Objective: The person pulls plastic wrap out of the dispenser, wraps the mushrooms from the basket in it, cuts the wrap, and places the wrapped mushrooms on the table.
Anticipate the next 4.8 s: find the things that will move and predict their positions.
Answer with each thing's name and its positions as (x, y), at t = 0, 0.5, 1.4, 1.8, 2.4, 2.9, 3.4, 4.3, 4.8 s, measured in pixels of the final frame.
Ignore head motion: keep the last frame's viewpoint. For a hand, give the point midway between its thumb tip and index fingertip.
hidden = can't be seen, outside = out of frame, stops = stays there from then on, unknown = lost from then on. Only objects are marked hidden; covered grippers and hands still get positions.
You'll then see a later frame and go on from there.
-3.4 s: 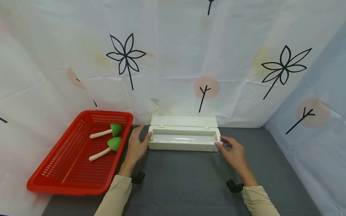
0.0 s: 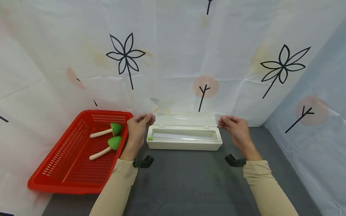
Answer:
clear plastic wrap: (185, 125) (186, 121) (188, 114) (190, 113) (188, 123) (187, 133) (186, 142) (185, 160) (185, 166)
left hand: (150, 114) (149, 105) (145, 95) (143, 93) (142, 113) (145, 128) (148, 139) (156, 170) (154, 188)
right hand: (220, 117) (224, 109) (233, 99) (238, 99) (238, 118) (231, 134) (225, 145) (218, 172) (221, 188)

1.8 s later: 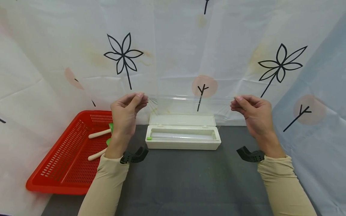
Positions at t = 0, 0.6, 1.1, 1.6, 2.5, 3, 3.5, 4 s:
clear plastic wrap: (188, 112) (186, 122) (185, 133) (184, 141) (184, 159) (184, 166) (184, 168) (185, 170)
left hand: (141, 93) (140, 113) (143, 128) (146, 139) (154, 170) (153, 187) (151, 188) (155, 176)
right hand: (235, 99) (236, 117) (229, 133) (223, 145) (217, 171) (220, 187) (220, 197) (217, 181)

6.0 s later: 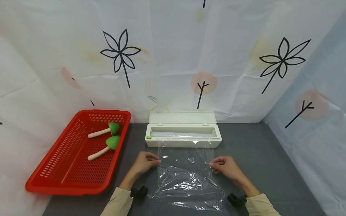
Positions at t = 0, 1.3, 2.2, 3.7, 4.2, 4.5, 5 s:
left hand: (158, 162) (158, 165) (161, 173) (128, 143) (104, 130) (96, 133) (101, 140)
right hand: (210, 166) (208, 166) (204, 175) unknown

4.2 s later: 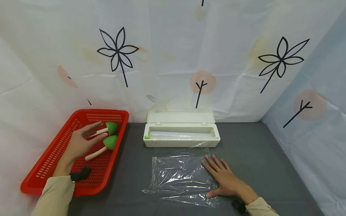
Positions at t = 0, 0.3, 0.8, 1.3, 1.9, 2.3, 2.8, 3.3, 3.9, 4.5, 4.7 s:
green-capped toy mushroom: (103, 149) (103, 149) (103, 149) (103, 149) (103, 149) (103, 149) (102, 145) (99, 134) (133, 142) (175, 162) (181, 163)
left hand: (101, 130) (93, 132) (98, 140) (101, 143) (101, 149) (101, 149) (98, 145) (96, 134) (133, 144) (173, 163) (180, 165)

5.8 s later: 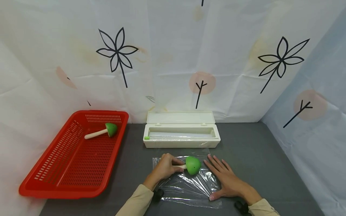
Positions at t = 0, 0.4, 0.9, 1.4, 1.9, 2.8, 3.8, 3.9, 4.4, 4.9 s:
clear plastic wrap: (183, 178) (183, 178) (183, 178) (183, 178) (183, 178) (182, 174) (181, 162) (181, 161) (182, 153) (182, 151)
green-capped toy mushroom: (184, 167) (184, 167) (185, 167) (184, 167) (184, 168) (184, 168) (184, 162) (184, 161) (184, 156) (184, 155)
left hand: (184, 168) (184, 168) (184, 168) (183, 167) (163, 174) (149, 192) (149, 167) (149, 163) (153, 147) (154, 143)
right hand: (206, 180) (207, 179) (208, 178) (209, 180) (211, 189) (209, 194) (212, 171) (212, 166) (212, 149) (211, 145)

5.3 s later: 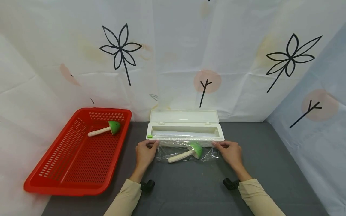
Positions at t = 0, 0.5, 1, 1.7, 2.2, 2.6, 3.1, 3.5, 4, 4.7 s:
small green cutter slider: (150, 136) (150, 136) (150, 136) (153, 136) (156, 136) stops

